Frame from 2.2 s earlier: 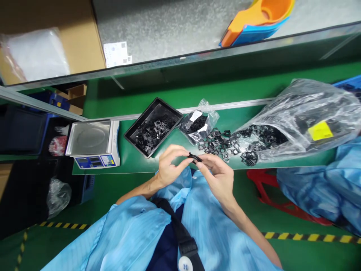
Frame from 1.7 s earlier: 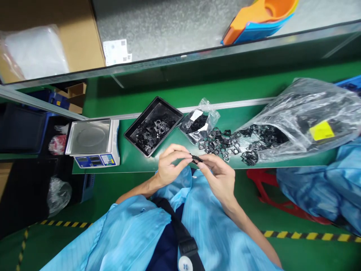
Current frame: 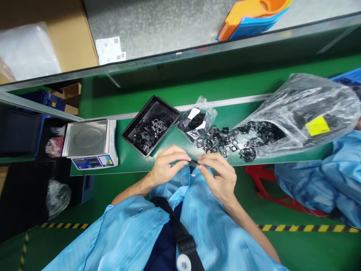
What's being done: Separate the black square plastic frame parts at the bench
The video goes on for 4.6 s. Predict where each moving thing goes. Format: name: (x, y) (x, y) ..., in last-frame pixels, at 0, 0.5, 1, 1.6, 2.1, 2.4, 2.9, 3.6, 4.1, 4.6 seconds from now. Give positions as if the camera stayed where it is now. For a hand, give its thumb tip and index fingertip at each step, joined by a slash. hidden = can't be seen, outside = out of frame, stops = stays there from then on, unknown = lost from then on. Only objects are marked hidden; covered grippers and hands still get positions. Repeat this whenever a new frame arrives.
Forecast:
black square plastic frame: (193, 163) (193, 160) (195, 161) (194, 165) (194, 160) (192, 155) (193, 160) (195, 158) (195, 160) (195, 161)
left hand: (188, 161)/(191, 160) (193, 160)/(191, 157) (193, 161)/(192, 158) (191, 167)/(191, 163) (192, 162)/(191, 155) (192, 155)/(189, 152) (193, 157)/(191, 153) (193, 158)/(189, 155) (193, 159)/(190, 157) (193, 163)/(190, 161)
right hand: (198, 162)/(195, 163) (195, 161)/(195, 160) (196, 161)/(196, 162) (194, 163)/(196, 165) (194, 159)/(193, 160) (191, 161)/(195, 155) (193, 161)/(196, 163) (196, 159)/(195, 167) (196, 158)/(196, 170) (196, 157)/(198, 173)

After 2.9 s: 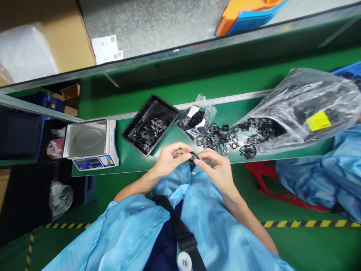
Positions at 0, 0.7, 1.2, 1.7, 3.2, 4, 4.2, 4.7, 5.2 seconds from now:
left hand: (193, 155)/(191, 151) (193, 155)/(189, 153) (193, 157)/(190, 155) (193, 161)/(190, 159) (194, 160)/(190, 158) (193, 156)/(189, 153) (194, 155)/(189, 154) (193, 155)/(189, 152) (192, 153)/(186, 153)
right hand: (193, 158)/(196, 161) (196, 157)/(195, 165) (196, 156)/(196, 167) (196, 155)/(199, 170) (196, 157)/(195, 160) (196, 154)/(195, 156) (197, 154)/(195, 156) (197, 154)/(196, 156) (195, 156)/(194, 153)

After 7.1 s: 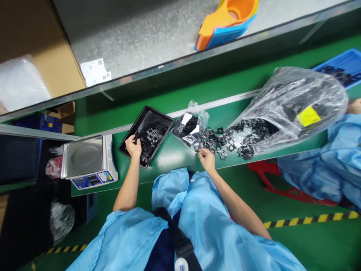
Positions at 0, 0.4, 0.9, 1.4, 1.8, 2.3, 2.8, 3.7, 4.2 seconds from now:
small clear bag of black parts: (190, 126) (192, 121) (198, 116) (199, 118) (199, 118) (201, 120) (197, 118) stops
handful of small black plastic parts: hidden hidden hidden hidden hidden (201, 120) (183, 140) (178, 144) (178, 143)
left hand: (140, 137)/(139, 135) (184, 130)/(183, 126) (186, 111)/(188, 113) (195, 130)/(199, 124) (195, 128)/(202, 122) (196, 123)/(199, 122) (179, 143)/(183, 138) (176, 150)/(172, 140) (172, 145)/(175, 141)
right hand: (196, 149)/(197, 150) (188, 139)/(191, 140) (184, 137)/(185, 135) (197, 152)/(195, 144) (196, 149)/(194, 142) (197, 151)/(193, 144) (195, 151)/(192, 144) (194, 139)/(191, 138) (184, 145)/(181, 140)

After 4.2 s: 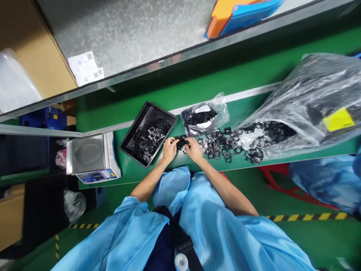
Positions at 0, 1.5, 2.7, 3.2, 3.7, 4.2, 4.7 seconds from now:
handful of small black plastic parts: (182, 143) (176, 149) stops
black square plastic frame: hidden (181, 159) (181, 170) (185, 175) (182, 179) (183, 181) (183, 184)
left hand: (175, 144)/(178, 141) (173, 154)/(177, 155) (184, 171)/(184, 163) (184, 180)/(185, 171) (181, 182)/(182, 174) (179, 184)/(181, 178) (178, 188)/(180, 184)
right hand: (187, 145)/(184, 140) (182, 161)/(186, 163) (181, 178)/(177, 173) (186, 179)/(188, 177) (185, 183)/(187, 182) (181, 184)/(186, 183) (180, 187)/(186, 188)

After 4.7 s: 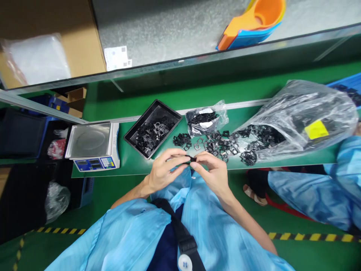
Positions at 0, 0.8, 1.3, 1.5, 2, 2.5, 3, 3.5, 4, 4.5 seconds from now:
left hand: (187, 164)/(189, 159) (185, 161)/(182, 157) (188, 163)/(184, 159) (185, 163)/(182, 160) (184, 164)/(187, 162) (183, 162)/(185, 160) (187, 168)/(186, 163) (187, 169)/(188, 166) stops
right hand: (190, 161)/(193, 165) (191, 164)/(190, 166) (195, 157)/(195, 166) (193, 158)/(194, 162) (194, 155)/(199, 163) (193, 164)/(193, 159) (193, 162)/(191, 160) (199, 162)/(194, 159) stops

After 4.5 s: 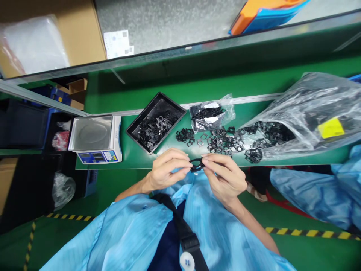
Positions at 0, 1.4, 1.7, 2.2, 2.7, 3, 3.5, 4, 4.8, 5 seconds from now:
black square plastic frame: (196, 165) (194, 165) (192, 165) (191, 165) (193, 158) (194, 159) (194, 163) (195, 157) (193, 157) (192, 155)
left hand: (190, 169)/(193, 167) (192, 167)/(192, 168) (190, 166)/(191, 168) (191, 172)/(199, 162) (192, 158)/(187, 156) (192, 157)/(188, 156) (192, 167)/(188, 164) (188, 156)/(188, 156) (192, 157)/(188, 151) (191, 155)/(187, 152)
right hand: (204, 162)/(199, 161) (197, 165)/(192, 166) (195, 166)/(189, 168) (196, 161)/(196, 162) (196, 159)/(196, 158) (196, 158)/(198, 161) (195, 160)/(199, 163) (197, 156)/(196, 155) (194, 156)/(196, 160) (194, 157)/(194, 160)

